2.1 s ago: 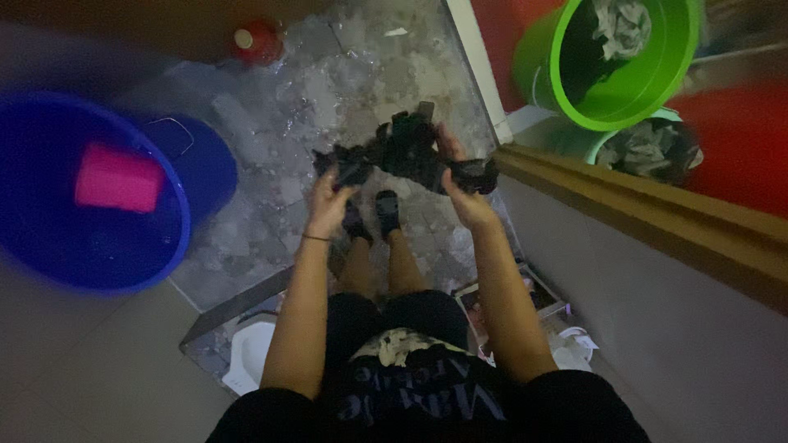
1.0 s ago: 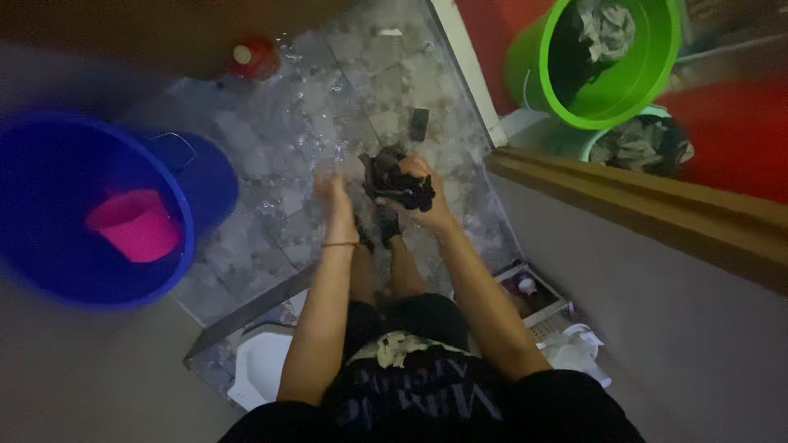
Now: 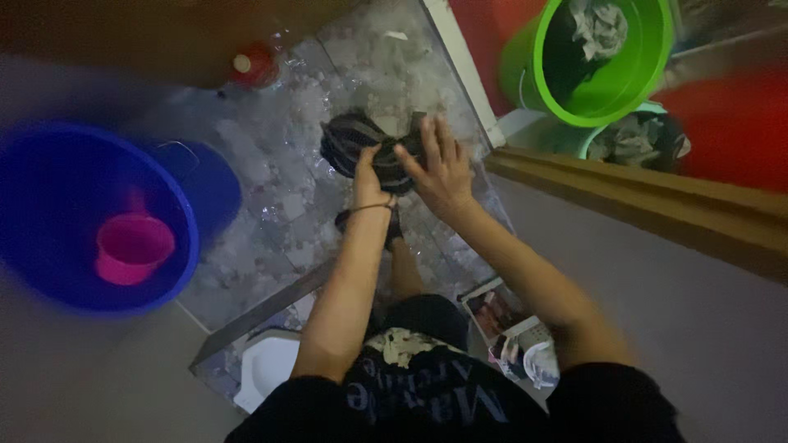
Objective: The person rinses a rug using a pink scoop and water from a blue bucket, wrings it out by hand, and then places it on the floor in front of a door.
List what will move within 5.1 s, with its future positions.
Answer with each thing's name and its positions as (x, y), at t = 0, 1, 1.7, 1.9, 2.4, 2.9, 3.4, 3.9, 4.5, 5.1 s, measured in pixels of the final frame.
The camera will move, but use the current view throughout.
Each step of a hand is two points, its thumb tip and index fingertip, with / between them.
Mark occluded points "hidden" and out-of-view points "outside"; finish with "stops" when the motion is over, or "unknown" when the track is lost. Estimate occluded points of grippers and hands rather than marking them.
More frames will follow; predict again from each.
dark striped rug: (376, 150) (403, 191) (416, 203) (418, 200) (426, 216) (420, 200) (399, 154) (410, 169) (403, 176) (424, 140)
left hand: (375, 146)/(387, 144) (401, 189)/(405, 172) (393, 188)/(425, 200) (394, 193)/(437, 187) (387, 209)/(443, 227) (416, 245)/(381, 146) (376, 165)/(416, 101) (394, 156)/(448, 130) (388, 164)/(449, 139) (379, 174)/(401, 181)
right hand: (411, 162)/(397, 144) (397, 253)/(385, 225) (421, 190)/(472, 131) (436, 137)/(471, 111) (460, 117)/(464, 95) (467, 166)/(439, 129) (436, 176)/(446, 143) (413, 214)/(422, 197) (405, 222)/(410, 204) (414, 154)/(418, 142)

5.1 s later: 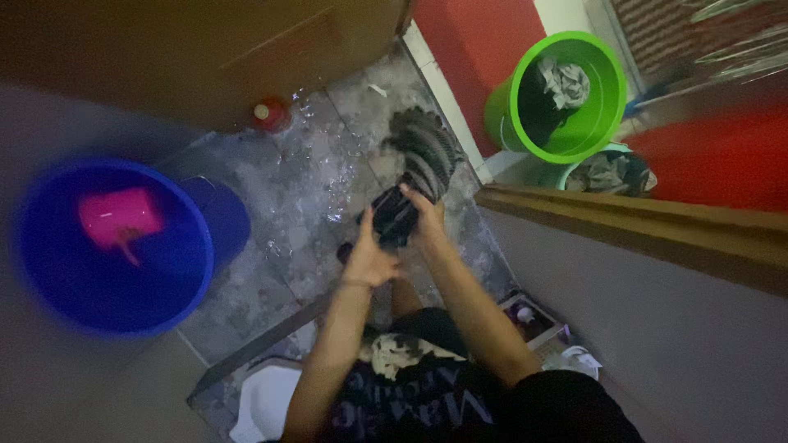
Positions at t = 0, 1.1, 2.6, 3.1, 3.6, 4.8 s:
dark striped rug: (412, 176) (391, 198) (389, 151) (365, 140) (349, 91) (342, 99)
left hand: (372, 206)/(394, 214) (394, 186)/(382, 164) (419, 180)/(389, 142) (309, 91)/(341, 89) (327, 64)/(346, 60) (357, 105)/(349, 100)
right hand: (402, 187)/(407, 177) (397, 231)/(399, 190) (389, 219)/(412, 125) (359, 125)/(353, 80) (354, 90)/(376, 61) (343, 167)/(348, 153)

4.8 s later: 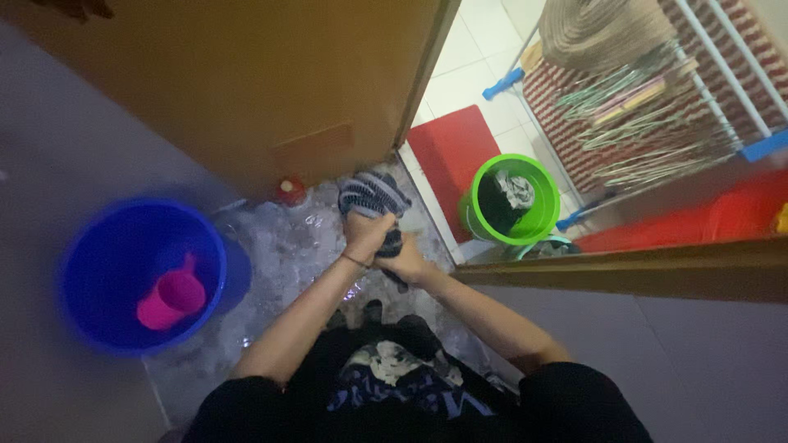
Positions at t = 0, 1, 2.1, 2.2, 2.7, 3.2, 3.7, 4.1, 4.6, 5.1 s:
dark striped rug: (378, 209) (410, 228) (393, 199) (388, 190) (388, 190) (390, 196) (389, 196) (387, 190) (422, 151) (389, 184)
left hand: (390, 214)/(384, 210) (388, 198)/(399, 201) (385, 229)/(360, 167) (378, 218)/(359, 159) (380, 162)/(396, 136) (379, 166)/(398, 145) (375, 174)/(396, 143) (370, 183)/(398, 146) (378, 191)/(388, 196) (365, 175)/(365, 168)
right hand: (373, 262)/(378, 251) (410, 218)/(415, 195) (421, 190)/(408, 157) (416, 191)/(410, 160) (384, 203)/(405, 192) (383, 207)/(402, 201) (387, 207)/(410, 198) (388, 218)/(404, 187) (412, 177)/(422, 170) (427, 165)/(410, 159)

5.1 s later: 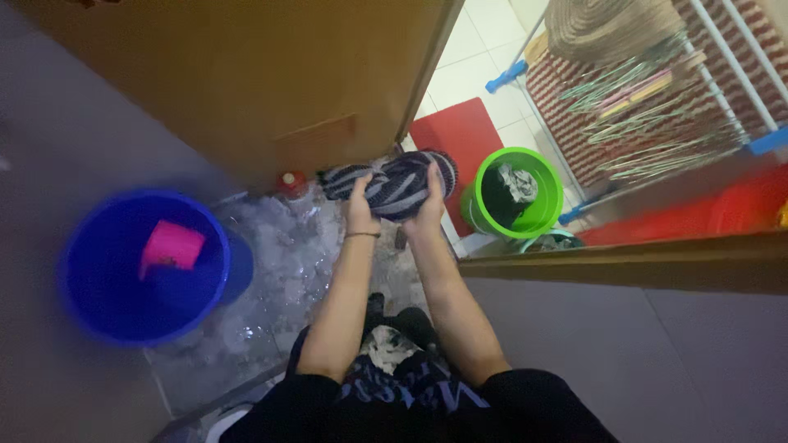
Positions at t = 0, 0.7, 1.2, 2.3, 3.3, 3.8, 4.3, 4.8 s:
dark striped rug: (394, 185) (400, 186) (392, 208) (345, 239) (370, 245) (400, 201) (395, 198) (394, 213)
left hand: (370, 175)/(371, 169) (452, 260)/(460, 253) (458, 276)/(469, 270) (431, 245)/(434, 240) (400, 212)/(399, 203) (400, 193)/(397, 188) (394, 195)/(396, 179) (366, 197)/(363, 181)
right hand: (433, 166)/(415, 160) (409, 184)/(402, 187) (395, 222)/(394, 209) (376, 224)/(371, 197) (415, 197)/(416, 191) (394, 211)/(401, 201) (390, 212)/(393, 204) (417, 175)/(426, 166)

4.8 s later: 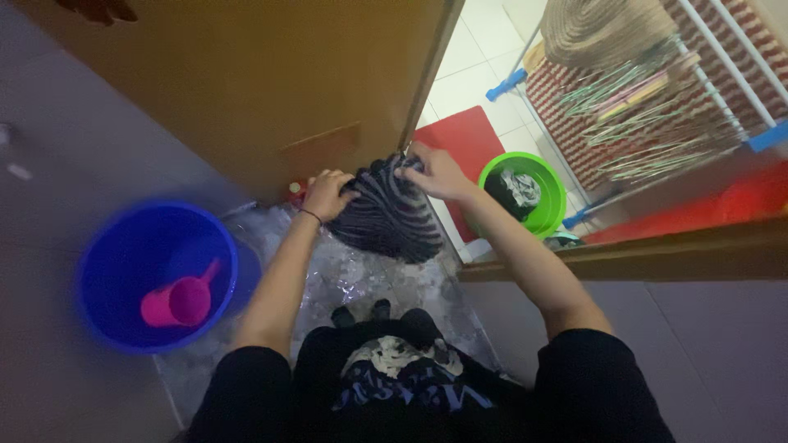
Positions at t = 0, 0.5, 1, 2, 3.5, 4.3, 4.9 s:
dark striped rug: (384, 212) (379, 175) (394, 178) (373, 229) (400, 233) (369, 242) (398, 153)
left hand: (355, 197)/(351, 182) (364, 143)/(348, 135) (370, 166)/(363, 162) (354, 171)/(364, 179) (353, 188)/(354, 182) (331, 186)/(333, 188) (322, 99)/(326, 92)
right hand: (403, 171)/(412, 162) (408, 143)/(416, 140) (452, 112)/(428, 116) (378, 204)/(376, 180) (419, 211)/(425, 200) (419, 194)/(426, 194) (466, 118)/(461, 104)

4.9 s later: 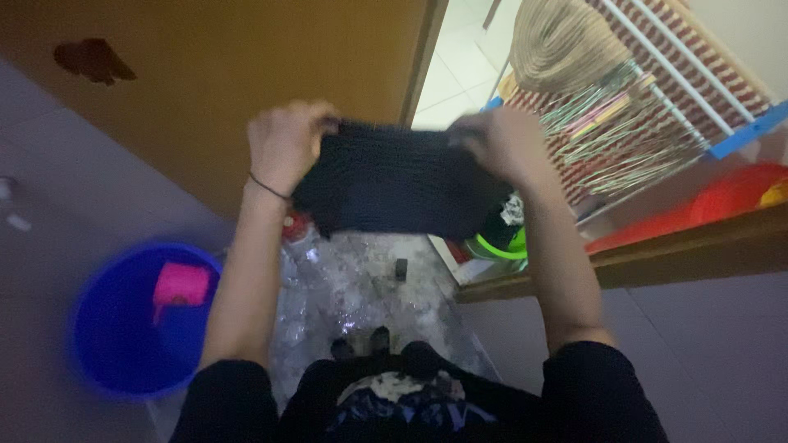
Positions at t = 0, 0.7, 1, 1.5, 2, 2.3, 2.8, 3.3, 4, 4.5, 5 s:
dark striped rug: (400, 178) (370, 274) (383, 262) (429, 265) (515, 282) (569, 277) (609, 275) (618, 281) (579, 291) (573, 287) (571, 292)
green bucket with laundry: (499, 231) (499, 231) (499, 231) (499, 231) (499, 231) (499, 231) (499, 231) (499, 231) (658, 285) (588, 203) (549, 176)
left hand: (328, 130)/(331, 122) (338, 216)/(338, 212) (343, 238)/(343, 232) (408, 262)/(402, 256) (528, 297)/(517, 280) (556, 289)/(551, 277) (603, 284)/(599, 275) (607, 294)/(602, 290) (577, 314)/(570, 308) (574, 310)/(560, 305) (577, 315)/(565, 310)
right hand: (465, 145)/(461, 132) (410, 219)/(410, 214) (418, 241)/(419, 233) (462, 274)/(465, 262) (524, 284)/(519, 280) (585, 278)/(570, 277) (630, 299)/(617, 295) (636, 336)/(616, 337) (610, 323)/(604, 323) (573, 251)/(576, 250) (548, 219)/(546, 220)

